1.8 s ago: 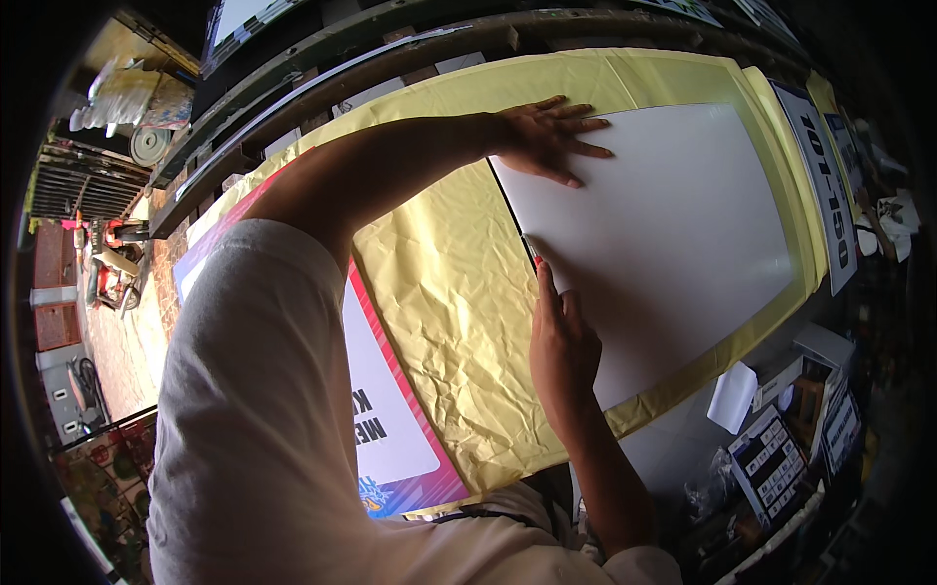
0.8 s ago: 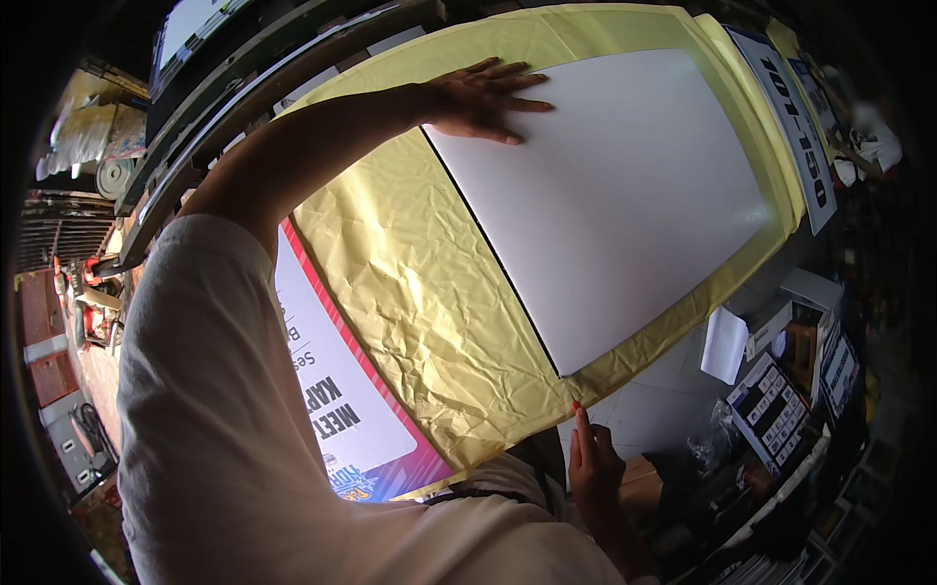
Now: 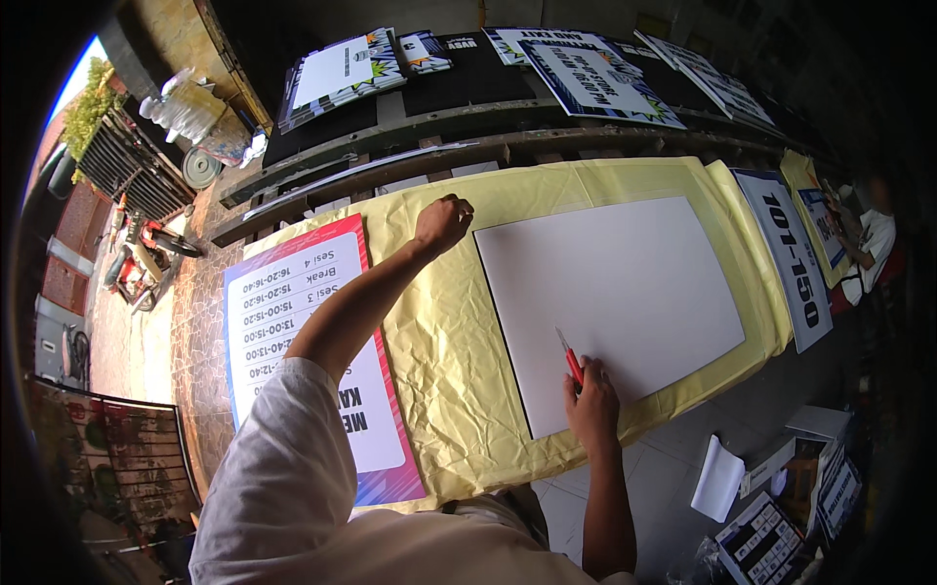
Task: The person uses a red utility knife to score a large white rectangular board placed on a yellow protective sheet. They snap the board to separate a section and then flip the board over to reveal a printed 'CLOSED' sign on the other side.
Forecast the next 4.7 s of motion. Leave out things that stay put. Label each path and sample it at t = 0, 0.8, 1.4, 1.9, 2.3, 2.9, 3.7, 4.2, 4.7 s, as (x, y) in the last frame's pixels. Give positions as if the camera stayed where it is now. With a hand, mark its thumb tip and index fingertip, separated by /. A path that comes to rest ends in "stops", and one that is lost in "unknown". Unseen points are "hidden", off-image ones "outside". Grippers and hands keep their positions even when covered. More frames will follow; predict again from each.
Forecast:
red utility knife: (572, 364) (565, 368) (564, 366) (563, 365) (564, 364) (573, 346) (587, 305) (547, 171) (459, 121)
thin trimmed board strip: (501, 335) (497, 337) (494, 333) (471, 340) (467, 339) (486, 333) (504, 361) (410, 244) (364, 173)
left hand: (470, 215)/(470, 210) (466, 245)/(465, 237) (449, 255)/(445, 242) (415, 264)/(400, 250) (477, 353)/(483, 332) (477, 343)/(477, 335) (449, 364)/(452, 359) (313, 279)/(311, 286) (299, 199)/(294, 198)
right hand: (569, 377)/(587, 356) (563, 382)/(583, 357) (564, 381)/(582, 358) (563, 380)/(582, 355) (563, 379)/(581, 355) (563, 368)/(577, 351) (569, 341)/(587, 338) (534, 210)/(547, 203) (446, 152)/(456, 139)

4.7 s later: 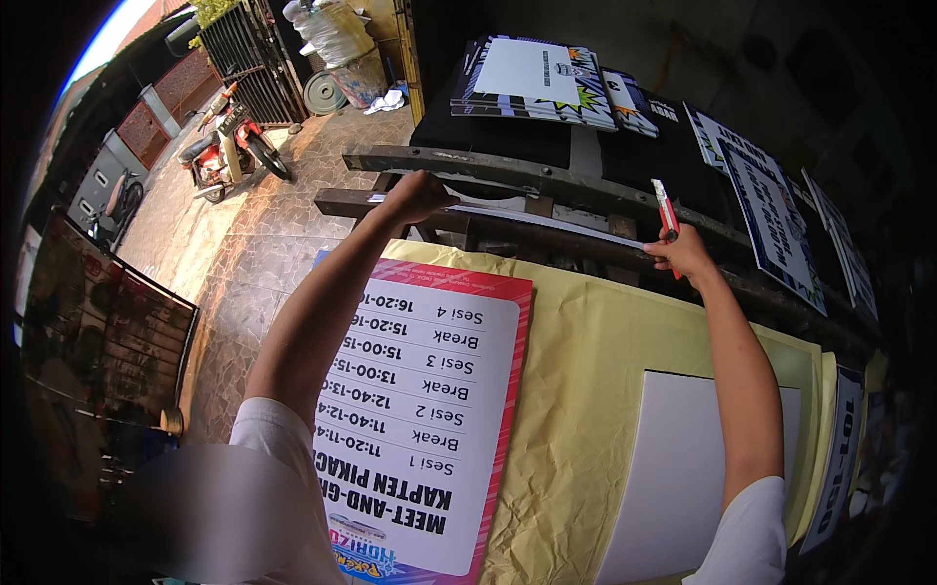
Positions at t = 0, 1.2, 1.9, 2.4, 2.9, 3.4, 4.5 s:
large white rectangular board: (700, 483) (701, 465) (700, 451) (705, 456) (710, 458) (711, 465) (638, 442)
red utility knife: (668, 219) (781, 460) (779, 481) (787, 476) (805, 471) (775, 524) (721, 575)
thin trimmed board strip: (545, 222) (573, 235) hidden hidden hidden hidden hidden
left hand: (443, 205)/(435, 199) (511, 451)/(510, 444) (612, 551)/(568, 532) (614, 525)/(571, 525) (619, 536)/(580, 533) (580, 523)/(571, 492) (590, 443)/(573, 420)
right hand: (640, 246)/(655, 236) (767, 456)/(763, 470) (765, 483)/(770, 485) (768, 478)/(787, 460) (789, 481)/(795, 474) (753, 535)/(763, 528) (701, 584)/outside

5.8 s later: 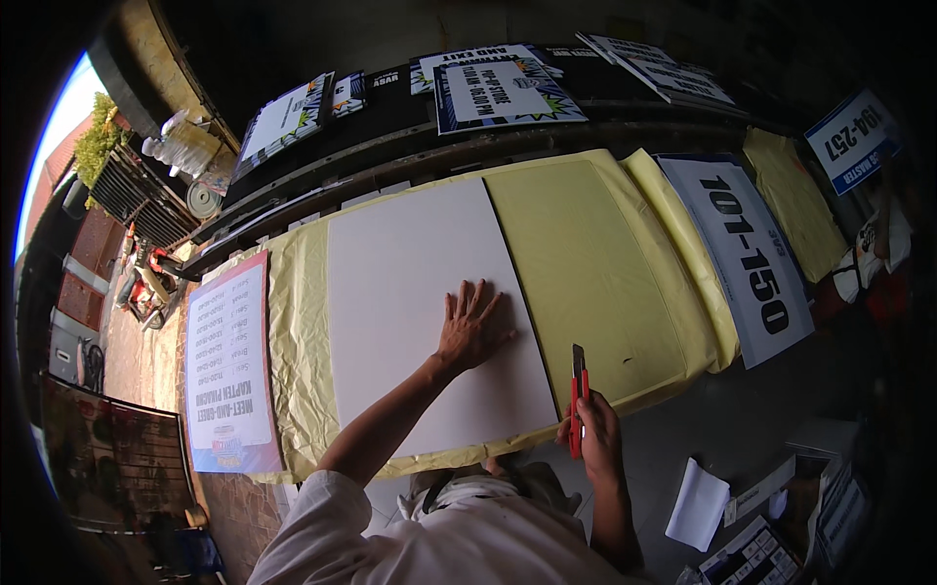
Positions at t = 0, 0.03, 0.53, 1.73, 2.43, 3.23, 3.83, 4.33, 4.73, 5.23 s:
large white rectangular board: (427, 314) (430, 314) (435, 342) stops
red utility knife: (578, 398) (577, 396) (595, 398) (527, 252) (523, 254) (527, 230) (550, 225) (560, 226) (566, 233) (574, 230)
left hand: (510, 335)/(498, 291) (511, 336)/(499, 291) (529, 371)/(517, 324) (505, 269)/(482, 248) (506, 269)/(482, 248) (505, 275)/(501, 262) (531, 299)/(526, 291) (590, 322)/(576, 308) (555, 307)/(523, 290) (603, 306)/(589, 315)
right hand: (582, 398)/(571, 405) (582, 398)/(571, 402) (597, 396)/(593, 390) (527, 241)/(526, 245) (525, 245)/(520, 249) (532, 231)/(527, 225) (553, 228)/(552, 226) (562, 232)/(561, 226) (566, 240)/(565, 233) (573, 236)/(573, 231)

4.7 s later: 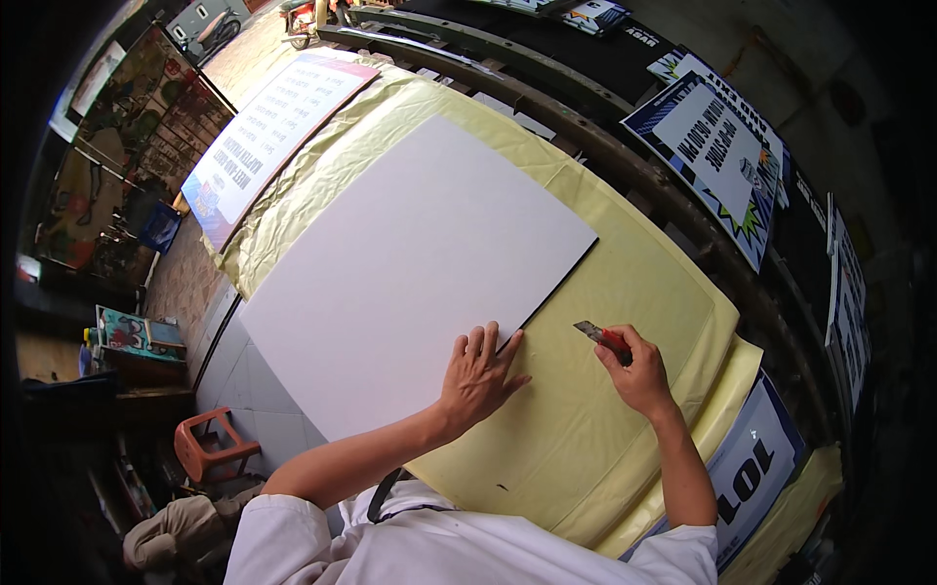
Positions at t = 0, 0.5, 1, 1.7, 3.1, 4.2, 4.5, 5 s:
red utility knife: (608, 339) (617, 346) (605, 337) (551, 313) (550, 305) (573, 277) (581, 269) (605, 242)
left hand: (523, 377)/(518, 332) (546, 433)/(528, 422) (550, 498)/(564, 477) (525, 297)/(528, 261) (533, 306)/(536, 271) unknown
right hand: (598, 346)/(608, 338) (607, 352)/(616, 344) (597, 344)/(606, 336) (560, 309)/(559, 309) (561, 300)/(556, 294) (587, 267)/(579, 270) (592, 259)/(586, 262) (616, 231)/(610, 235)

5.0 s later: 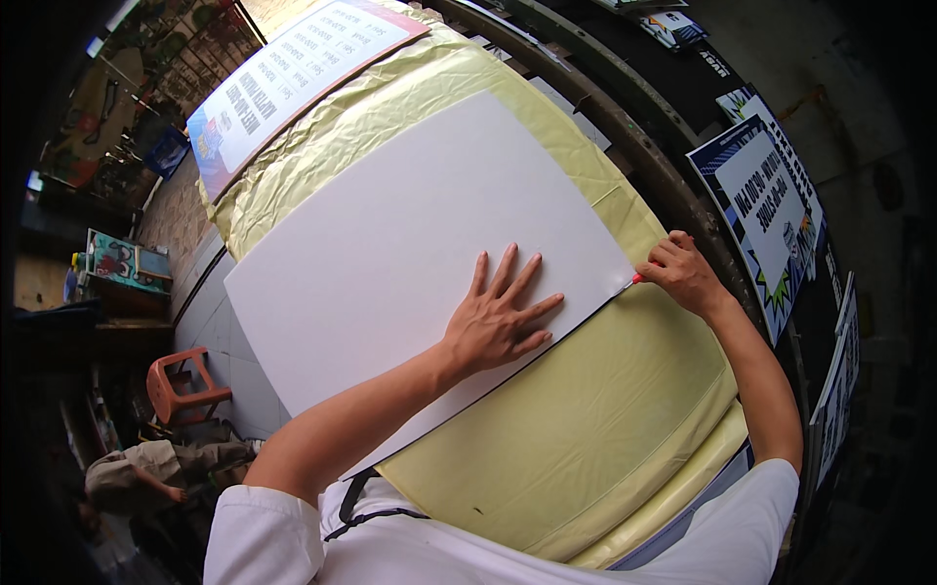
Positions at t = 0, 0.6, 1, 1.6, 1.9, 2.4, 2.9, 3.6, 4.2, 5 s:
large white rectangular board: (426, 275) (426, 275) (426, 275) (426, 275) (426, 275) (426, 275) (443, 281) (466, 273) stops
red utility knife: (638, 279) (655, 260) (684, 271) (552, 389) (544, 373) (487, 489) (500, 484) (519, 473) (607, 336) (616, 294)
right hand: (653, 271)/(646, 274) (668, 251)/(665, 253) (689, 274)/(694, 270) (538, 393)/(575, 379) (530, 376)/(571, 368) (469, 489)/(508, 486) (481, 486)/(514, 481) (503, 475)/(540, 471) (590, 342)/(622, 336) (585, 311)/(621, 302)

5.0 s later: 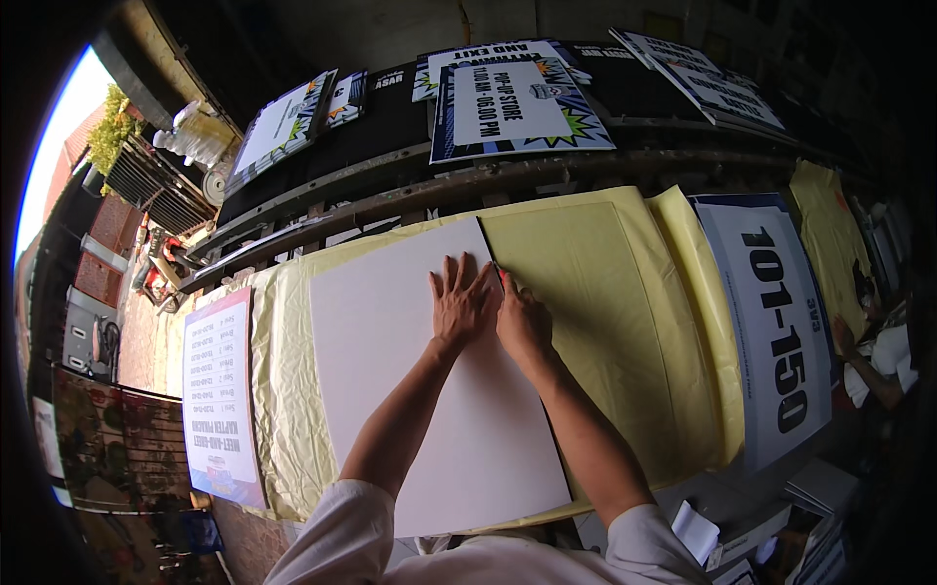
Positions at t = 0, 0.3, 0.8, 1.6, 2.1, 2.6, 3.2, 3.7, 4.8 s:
red utility knife: (502, 275) (502, 277) (508, 293) (530, 349) (547, 399) (567, 464) (580, 517) (582, 526) (489, 240)
right hand: (502, 306)/(510, 274) (499, 306)/(507, 274) (509, 323)/(515, 289) (532, 383)/(539, 346) (551, 435)/(558, 398) (568, 495)/(578, 463) (576, 546)/(590, 514) (581, 558)/(593, 528) (490, 259)/(497, 235)

